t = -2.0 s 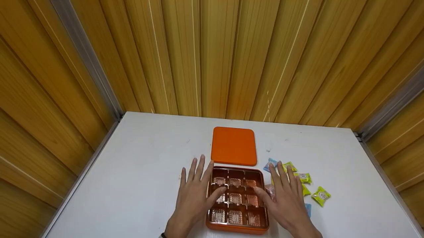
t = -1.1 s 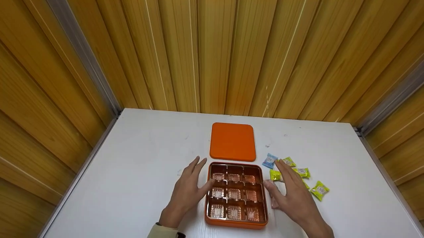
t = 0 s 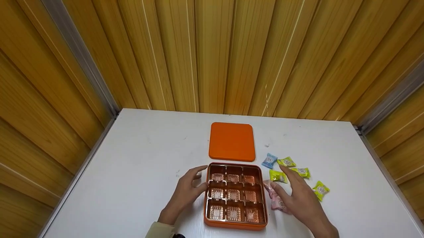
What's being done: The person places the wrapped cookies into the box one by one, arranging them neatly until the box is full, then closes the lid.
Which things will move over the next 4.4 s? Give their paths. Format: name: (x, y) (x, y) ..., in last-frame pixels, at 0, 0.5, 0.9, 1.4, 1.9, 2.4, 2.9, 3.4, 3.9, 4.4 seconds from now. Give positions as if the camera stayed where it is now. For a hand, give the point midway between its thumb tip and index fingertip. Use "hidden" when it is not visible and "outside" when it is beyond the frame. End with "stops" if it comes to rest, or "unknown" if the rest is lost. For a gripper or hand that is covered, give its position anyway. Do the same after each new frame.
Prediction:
right hand: (280, 176) (281, 176) (281, 176) (281, 177) (284, 176) (285, 176) (290, 174) (298, 171) (299, 175) (302, 184)

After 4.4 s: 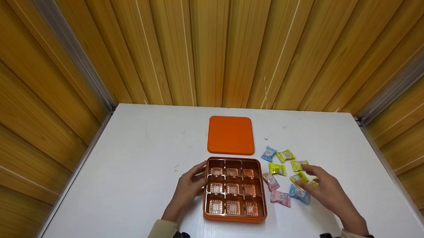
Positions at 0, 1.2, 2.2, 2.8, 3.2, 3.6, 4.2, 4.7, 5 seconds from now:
right hand: (302, 177) (302, 194) (300, 194) stops

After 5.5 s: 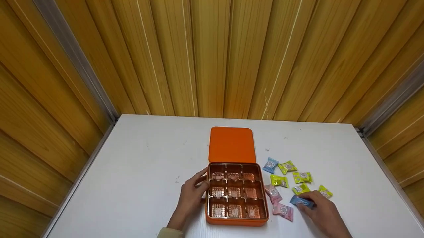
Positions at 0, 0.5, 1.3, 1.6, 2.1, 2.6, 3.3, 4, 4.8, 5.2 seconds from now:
blue wrapped cookie: (302, 202) (302, 202) (292, 192) (286, 188) (274, 182) (257, 181) (232, 193) (221, 203) (218, 206) (218, 206)
right hand: (302, 205) (303, 205) (294, 195) (289, 190) (276, 185) (260, 184) (234, 196) (223, 206) (219, 210) (219, 211)

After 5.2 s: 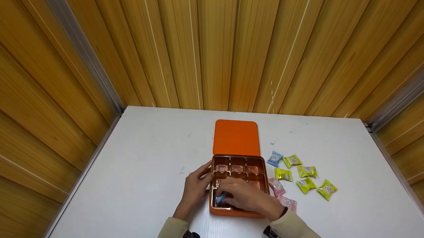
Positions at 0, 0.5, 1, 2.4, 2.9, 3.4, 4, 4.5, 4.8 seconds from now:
right hand: (222, 202) (221, 204) (222, 204) (236, 194) (254, 184) (272, 182) (285, 189) (287, 194) (287, 199)

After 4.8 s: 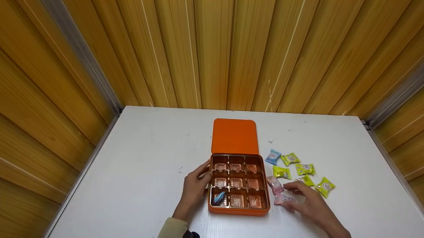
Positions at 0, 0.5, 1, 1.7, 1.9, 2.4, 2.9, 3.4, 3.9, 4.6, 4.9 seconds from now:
pink wrapped cookie: (284, 201) (285, 199) (285, 199) (286, 200) (285, 199) (282, 194) (275, 186) (262, 180) (244, 178) (239, 187) (239, 192)
right hand: (286, 196) (285, 199) (284, 202) (284, 201) (285, 200) (283, 196) (276, 187) (262, 183) (244, 182) (239, 191) (240, 195)

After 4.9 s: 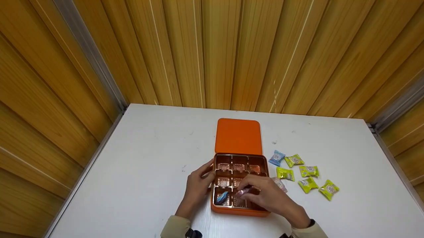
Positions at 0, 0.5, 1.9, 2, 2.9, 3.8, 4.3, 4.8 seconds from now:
right hand: (243, 195) (242, 202) (244, 198) (246, 197) (289, 179) (284, 181) (281, 186) (280, 188)

